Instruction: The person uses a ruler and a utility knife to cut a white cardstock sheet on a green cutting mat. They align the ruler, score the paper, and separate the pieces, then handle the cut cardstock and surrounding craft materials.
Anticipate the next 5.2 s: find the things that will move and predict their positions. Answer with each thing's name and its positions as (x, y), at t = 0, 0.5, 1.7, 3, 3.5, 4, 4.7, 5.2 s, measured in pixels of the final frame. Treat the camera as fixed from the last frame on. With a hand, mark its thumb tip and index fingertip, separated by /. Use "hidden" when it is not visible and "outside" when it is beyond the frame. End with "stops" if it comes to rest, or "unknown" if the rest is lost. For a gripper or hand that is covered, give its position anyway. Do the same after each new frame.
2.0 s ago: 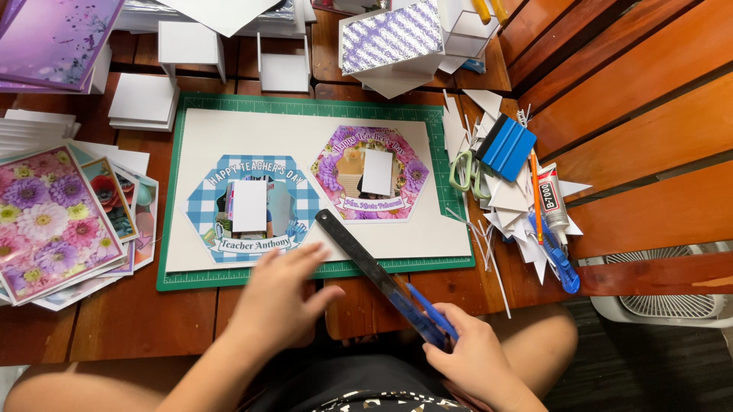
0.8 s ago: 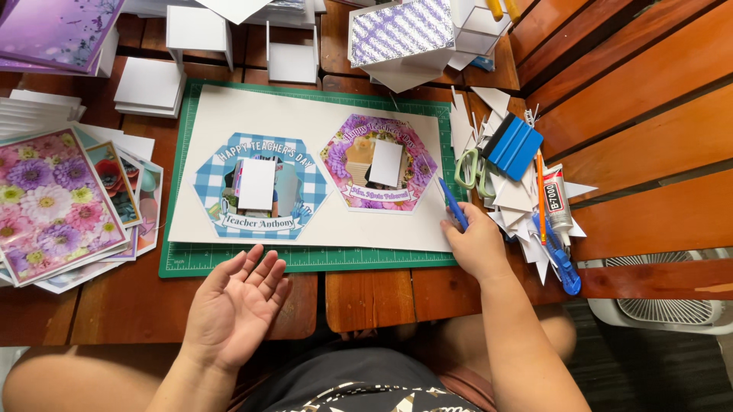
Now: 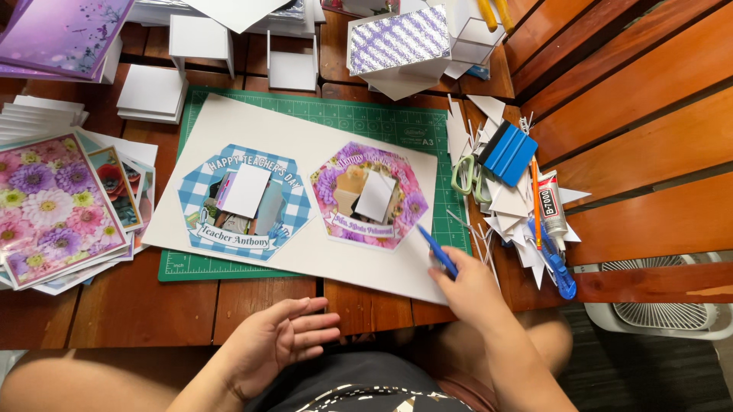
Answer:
white cardstock sheet with two hexagon prints: (307, 200) (309, 222) (302, 233) (311, 231) (300, 213) (300, 216) (310, 183) (312, 181)
metal ruler: hidden (479, 233) (514, 191) stops
blue utility knife: (439, 253) (504, 249) (396, 167) (401, 278) (363, 301) (350, 313) (346, 270) (359, 264)
left hand: (301, 300)/(328, 300) (329, 325)/(330, 329) (236, 300)/(250, 297) (240, 204)/(248, 183) (254, 157)/(255, 154) (283, 149)/(287, 148) (299, 115)/(297, 112) (290, 134)/(287, 121)
right hand: (434, 269)/(431, 258) (477, 263)/(482, 249) (396, 181)/(406, 194) (391, 297)/(392, 287) (353, 317)/(352, 307) (339, 330)/(342, 325) (332, 278)/(339, 276) (347, 268)/(343, 266)

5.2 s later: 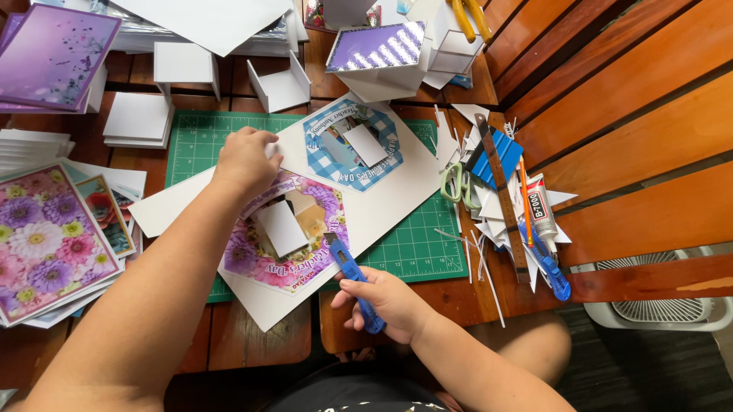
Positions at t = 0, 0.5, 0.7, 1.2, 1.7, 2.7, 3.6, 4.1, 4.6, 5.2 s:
white cardstock sheet with two hexagon prints: (304, 197) (308, 200) (309, 199) (306, 197) (313, 189) stops
metal ruler: (503, 197) (503, 197) (503, 197) (503, 197) (503, 197) (505, 188) (402, 213) (350, 219) stops
blue utility knife: (353, 278) (366, 280) (364, 278) (356, 269) (373, 251) (519, 220) (426, 267) (371, 262) stops
left hand: (279, 153)/(275, 140) (290, 170)/(275, 161) (289, 167)/(274, 162) (277, 163)/(264, 146) (276, 164)/(262, 151) (271, 178)/(264, 161) (284, 178)/(282, 159) (349, 214)/(347, 185) stops
right hand: (341, 283)/(337, 281) (353, 283)/(353, 288) (351, 280)/(352, 287) (340, 282)/(348, 280) (358, 260)/(364, 262) (503, 237)/(517, 230) (416, 283)/(425, 250) (372, 287)/(376, 253) stops

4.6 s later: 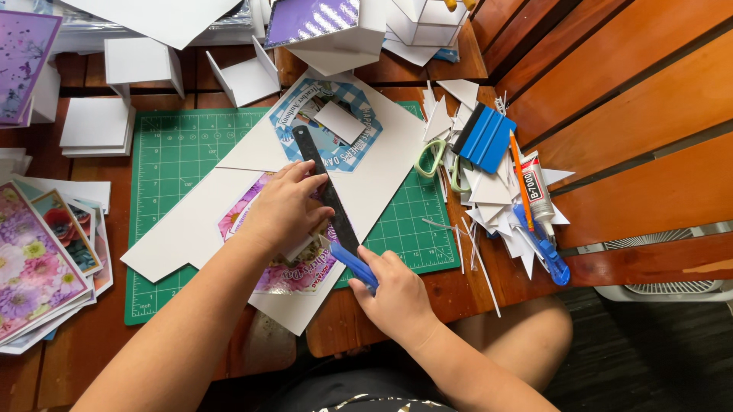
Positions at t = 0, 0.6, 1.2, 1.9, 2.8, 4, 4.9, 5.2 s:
left hand: (331, 211)/(328, 177) (334, 211)/(329, 177) (334, 212)/(329, 180) (336, 217)/(328, 179) (335, 217)/(328, 179) (335, 217)/(326, 179) (337, 219)/(328, 181) (339, 228)/(328, 179)

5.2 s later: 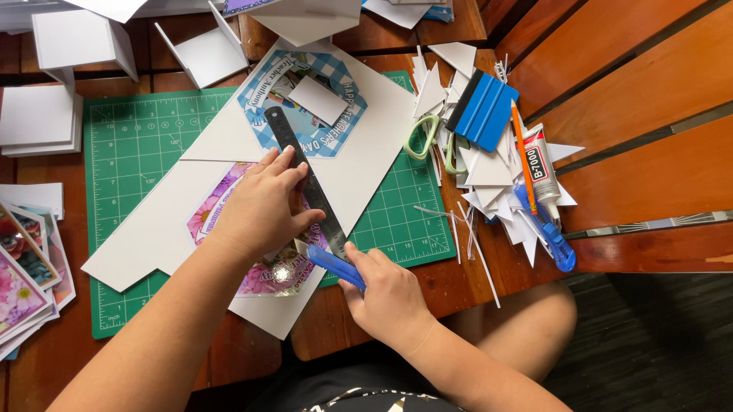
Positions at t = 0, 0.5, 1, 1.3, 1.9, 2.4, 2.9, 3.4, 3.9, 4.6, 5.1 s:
blue utility knife: (336, 267) (336, 266) (360, 203) (332, 193) (324, 189) (319, 193) (320, 192) (324, 198) (323, 203) (336, 228) (348, 247)
left hand: (321, 221)/(306, 167) (322, 220)/(307, 167) (325, 225)/(306, 167) (327, 233)/(302, 167) (328, 230)/(302, 164) (327, 226)/(304, 163) (322, 217)/(309, 160) (318, 213)/(309, 161) (320, 213)/(314, 163) (333, 216)/(312, 162) (344, 225)/(311, 162)
right hand: (344, 284)/(347, 247) (344, 283)/(347, 246) (357, 224)/(357, 198) (332, 209)/(333, 182) (331, 209)/(325, 174) (325, 209)/(321, 178) (327, 206)/(322, 178) (331, 212)/(325, 185) (332, 220)/(326, 192) (348, 248)/(339, 217) (359, 271)/(351, 239)

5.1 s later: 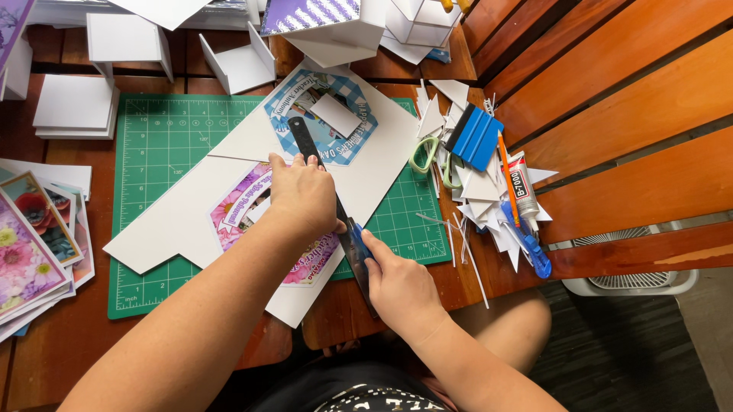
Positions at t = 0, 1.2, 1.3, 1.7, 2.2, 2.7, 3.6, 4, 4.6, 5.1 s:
blue utility knife: (362, 244) (386, 222) (368, 204) (341, 192) (339, 193) (337, 197) (348, 219) (354, 234) (363, 251) (367, 261)
left hand: (352, 228)/(324, 170) (349, 228)/(322, 171) (348, 226)/(321, 170) (347, 224)/(322, 170) (343, 222)/(322, 169) (332, 215)/(324, 166) (340, 220)/(322, 171) (347, 227)/(321, 171) (349, 228)/(320, 171) (349, 234)/(320, 175)
right hand: (372, 265)/(364, 237) (393, 239)/(385, 207) (377, 223)/(369, 192) (350, 209)/(345, 181) (348, 209)/(343, 181) (345, 211)/(341, 184) (358, 238)/(351, 209) (365, 256)/(356, 226) (372, 272)/(363, 242) (376, 282)/(370, 248)

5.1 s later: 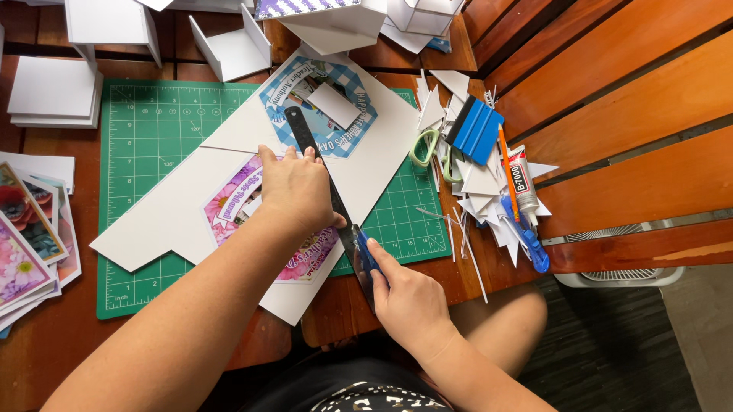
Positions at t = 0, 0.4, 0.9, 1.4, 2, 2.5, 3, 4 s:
blue utility knife: (368, 255) (371, 261) (376, 210) (340, 183) (337, 190) (349, 212) (362, 239) (372, 257)
left hand: (349, 227)/(318, 166) (349, 227)/(319, 167) (348, 222)/(320, 160) (343, 216)/(320, 160) (337, 213)/(320, 159) (344, 217)/(321, 160) (349, 219)/(320, 160) (349, 227)/(319, 167)
right hand: (377, 276)/(371, 242) (381, 283)/(374, 249) (385, 230)/(376, 195) (349, 200)/(343, 172) (346, 201)/(339, 177) (359, 227)/(351, 200) (374, 256)/(363, 227) (382, 276)/(374, 245)

